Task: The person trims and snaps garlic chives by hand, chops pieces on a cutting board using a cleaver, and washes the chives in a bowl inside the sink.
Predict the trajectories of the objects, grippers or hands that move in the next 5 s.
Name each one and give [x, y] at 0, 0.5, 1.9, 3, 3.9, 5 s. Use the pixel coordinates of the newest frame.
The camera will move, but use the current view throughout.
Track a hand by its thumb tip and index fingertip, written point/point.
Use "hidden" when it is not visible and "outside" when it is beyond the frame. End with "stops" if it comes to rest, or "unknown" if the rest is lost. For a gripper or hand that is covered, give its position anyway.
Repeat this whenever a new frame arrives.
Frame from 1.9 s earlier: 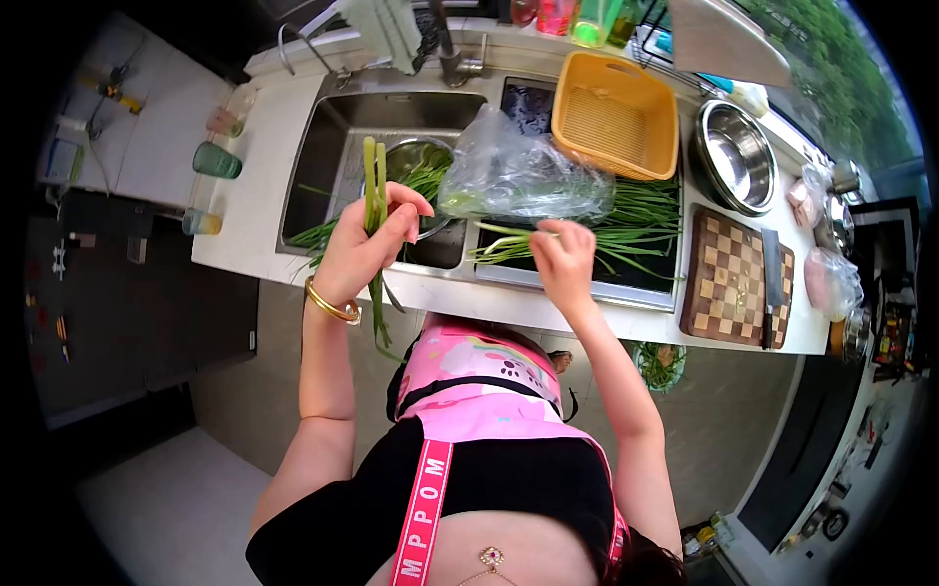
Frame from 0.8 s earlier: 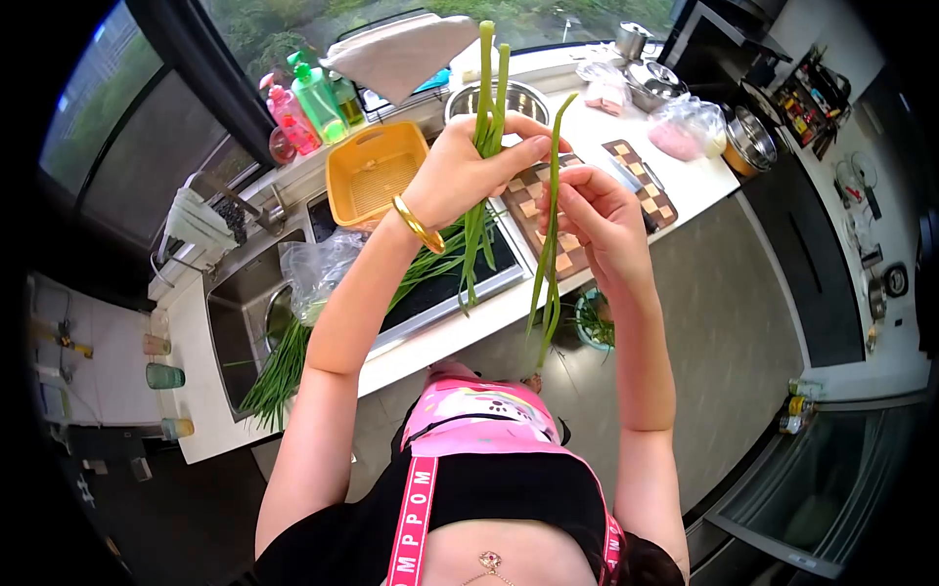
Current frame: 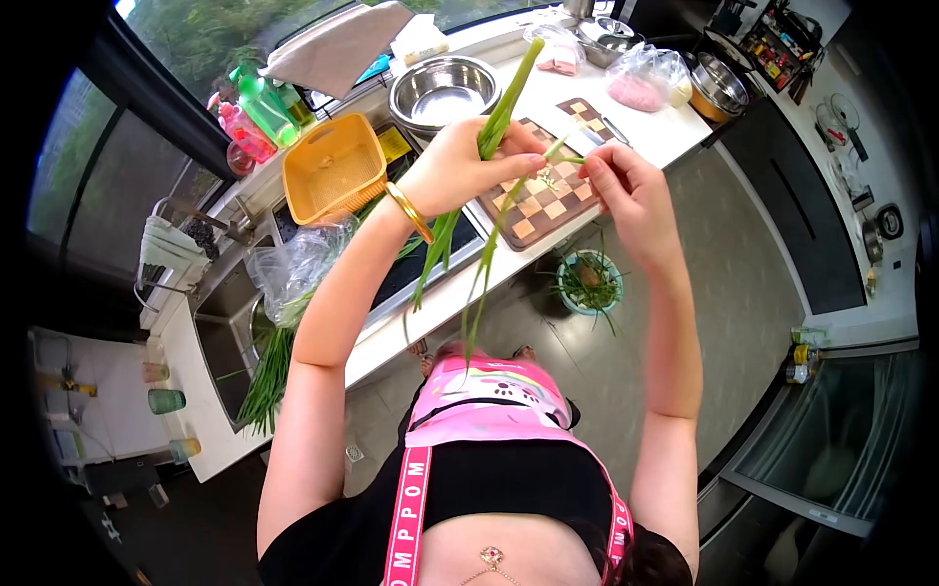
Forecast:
bunch of garlic chives: [472, 173] [472, 182] [536, 218] [533, 227] [516, 226] [514, 179]
single garlic chive stalk: [499, 227] [509, 209] [564, 225] [560, 236] [551, 234] [559, 161]
thin garlic chive leaf: [584, 161] [689, 174] [642, 193] [641, 197] [648, 211] [650, 218]
left hand: [538, 159]/[534, 153] [531, 188]/[530, 184] [585, 203]/[591, 220] [582, 213]/[586, 229] [562, 222]/[561, 235] [525, 126]/[526, 126]
right hand: [596, 159]/[588, 169] [688, 155]/[674, 170] [598, 212]/[596, 200] [599, 209]/[604, 203] [620, 204]/[624, 201] [638, 219]/[634, 220]

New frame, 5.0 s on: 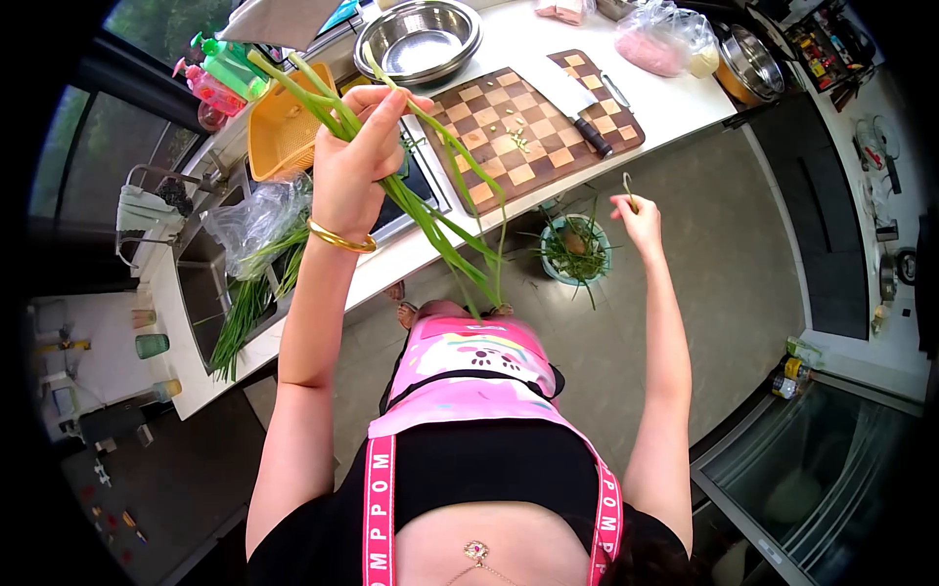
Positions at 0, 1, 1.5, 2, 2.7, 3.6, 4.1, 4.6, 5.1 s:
bunch of garlic chives: [379, 168] [435, 237] [387, 184] [396, 171] [339, 156] [295, 163] [329, 196] [422, 196] [601, 241]
single garlic chive stalk: [448, 139] [487, 189] [463, 142] [486, 122] [448, 148] hidden hidden hidden hidden
thin garlic chive leaf: [632, 201] [611, 230] [645, 231] [578, 233] [629, 295] [621, 281] [633, 276] [638, 278] [636, 213]
left hand: [395, 98]/[401, 96] [482, 189]/[465, 184] [430, 124]/[418, 121] [434, 99]/[426, 88] [319, 63]/[331, 57] [186, 140]/[208, 153] [307, 135]/[299, 114] [452, 162]/[475, 179] [626, 244]/[665, 227]
right hand: [617, 200]/[613, 200] [605, 187]/[594, 191] [627, 224]/[630, 224] [548, 225]/[539, 216] [597, 283]/[584, 286] [619, 238]/[607, 240] [630, 229]/[624, 231] [628, 230]/[635, 231] [637, 229]/[634, 237]

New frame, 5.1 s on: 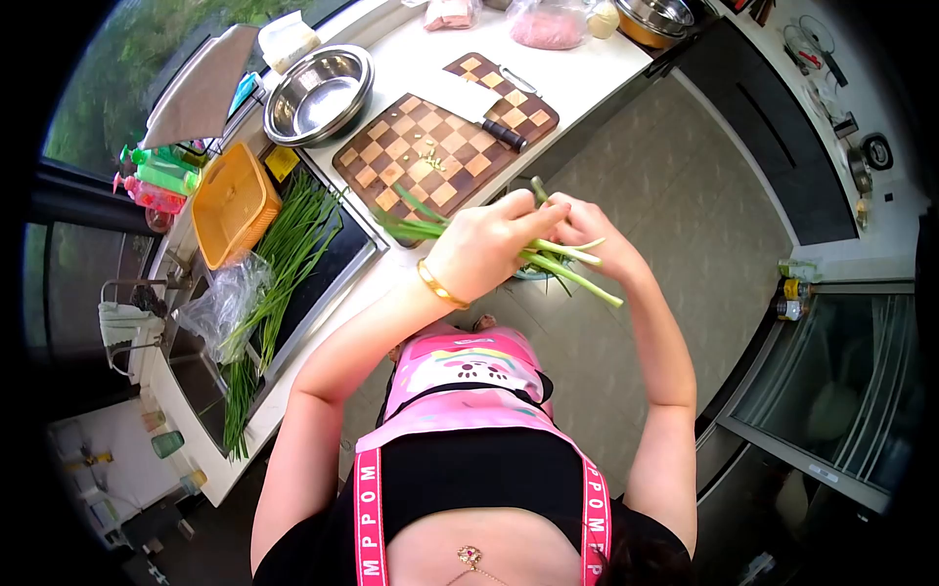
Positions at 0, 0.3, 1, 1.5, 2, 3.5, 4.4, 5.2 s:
bunch of garlic chives: [499, 246] [528, 236] [545, 219] [553, 263] [502, 251] [250, 327] [190, 359] [291, 261]
thin garlic chive leaf: [544, 201] [600, 217] [722, 263] [700, 238] [718, 233] hidden hidden hidden
left hand: [528, 240]/[560, 210] [578, 242]/[588, 231] [588, 200]/[592, 193] [602, 260]/[604, 278] [539, 205]/[546, 212] [272, 302]/[286, 300] [193, 340]/[211, 359] [309, 255]/[321, 263]
right hand: [549, 217]/[550, 225] [602, 246]/[595, 245] [783, 220]/[768, 208] [804, 205]/[800, 194] [808, 208]/[800, 196] [231, 296]/[224, 288] [177, 336]/[179, 330] [294, 215]/[287, 223]

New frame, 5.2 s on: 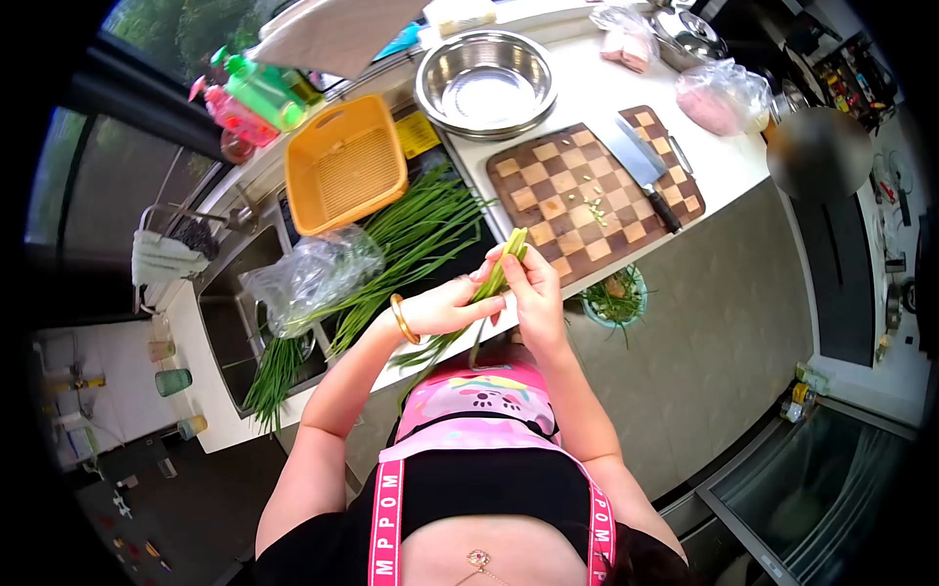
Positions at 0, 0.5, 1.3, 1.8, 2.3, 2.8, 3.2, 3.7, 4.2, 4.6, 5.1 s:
bunch of garlic chives: [477, 300] [519, 294] [511, 286] [505, 285] [503, 286] [474, 290] [417, 311] [318, 410] [246, 360] hidden hidden
black-handled cleaver: [638, 164] [638, 164] [633, 149] [582, 209] [572, 224] [576, 214] [614, 165] [618, 140] [614, 151] stops
left hand: [500, 300]/[497, 304] [535, 257]/[541, 273] [539, 252]/[524, 255] [545, 250]/[529, 252] [544, 251]/[529, 253] [510, 257]/[498, 262] [427, 289]/[428, 297] [311, 382]/[315, 384] [242, 323]/[239, 323] [242, 322]/[238, 321] [337, 352]/[328, 343]
right hand: [509, 256]/[492, 259] [572, 230]/[555, 226] [654, 198]/[665, 191] [613, 261]/[614, 268] [593, 274]/[607, 271] [608, 258]/[615, 266] [636, 221]/[640, 229] [627, 188]/[640, 178] [579, 237]/[586, 220] [460, 300]/[464, 292] [346, 332]/[329, 311]

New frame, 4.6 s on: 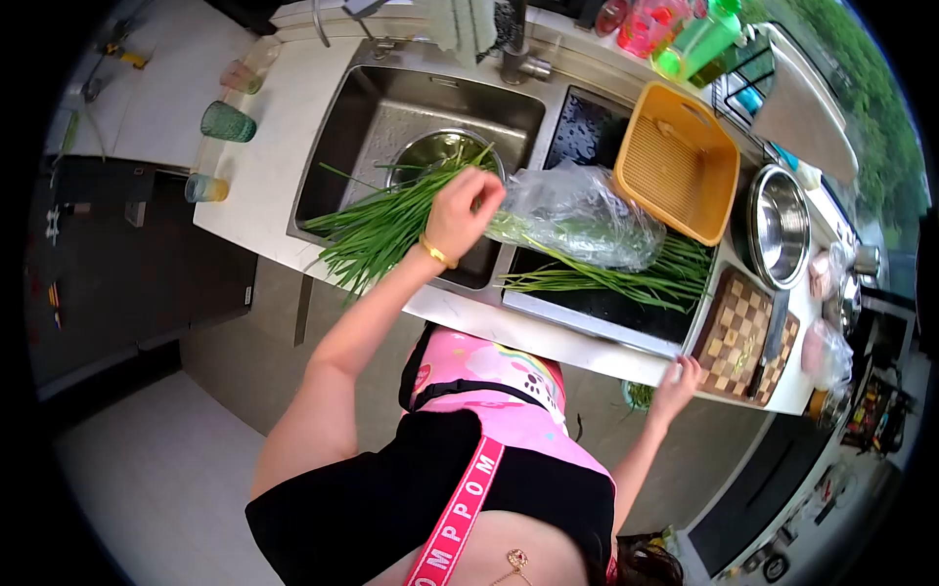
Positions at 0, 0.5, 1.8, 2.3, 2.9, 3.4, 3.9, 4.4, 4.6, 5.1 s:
bunch of garlic chives: [587, 281] [573, 282] [727, 441] [727, 505] [727, 517] [720, 521] [688, 540] [673, 549] [682, 545] [684, 529]
left hand: [499, 194]/[496, 188] [511, 287]/[512, 272] [759, 464]/[768, 454] [750, 526]/[753, 521] [760, 527]/[761, 523] [763, 521]/[764, 519] [762, 512]/[763, 509] [731, 479]/[741, 477] [731, 533]/[734, 530] [802, 519]/[799, 517]
right hand: [676, 364]/[681, 360] [557, 291]/[568, 263] [744, 473]/[744, 465] [747, 533]/[738, 527] [744, 538]/[742, 530] [740, 539]/[739, 530] [710, 548]/[706, 543] [699, 555]/[695, 548] [707, 554]/[705, 546] [705, 539]/[701, 532]

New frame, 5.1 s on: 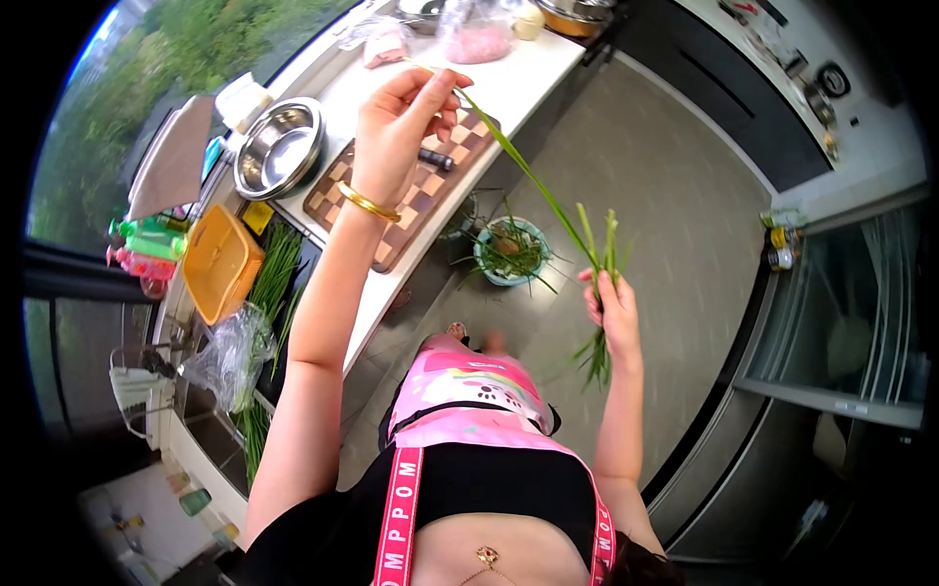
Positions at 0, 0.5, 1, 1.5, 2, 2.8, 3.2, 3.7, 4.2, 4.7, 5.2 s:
bunch of garlic chives: [603, 293] [616, 284] [559, 251] [571, 251] [543, 250] [592, 211] [551, 214] [516, 201] [505, 211] [495, 211] [492, 215]
single garlic chive stalk: [521, 164] [357, 153] [495, 223] [444, 217] [433, 199] [380, 216] [349, 222] [401, 208] [395, 219] [394, 232] [397, 223]
single garlic chive stalk: hidden hidden hidden [498, 224] [497, 202] [419, 227] [383, 234] [432, 232] [422, 248] [423, 246] [421, 238]
left hand: [447, 78]/[462, 86] [262, 104]/[289, 102] [534, 234]/[526, 221] [480, 153]/[468, 168] [473, 181]/[475, 174] [413, 230]/[414, 234] [385, 215]/[390, 217] [445, 214]/[437, 212] [438, 230]/[432, 230] [436, 234]/[428, 234] [428, 232]/[420, 230]
right hand: [603, 272]/[584, 279] [620, 250]/[603, 258] [550, 236]/[531, 236] [543, 242]/[534, 233] [504, 236]/[494, 234] [579, 175]/[566, 174] [530, 193]/[529, 191] [476, 193]/[472, 185] [463, 203]/[461, 196] [455, 209]/[451, 201] [453, 209]/[448, 202]

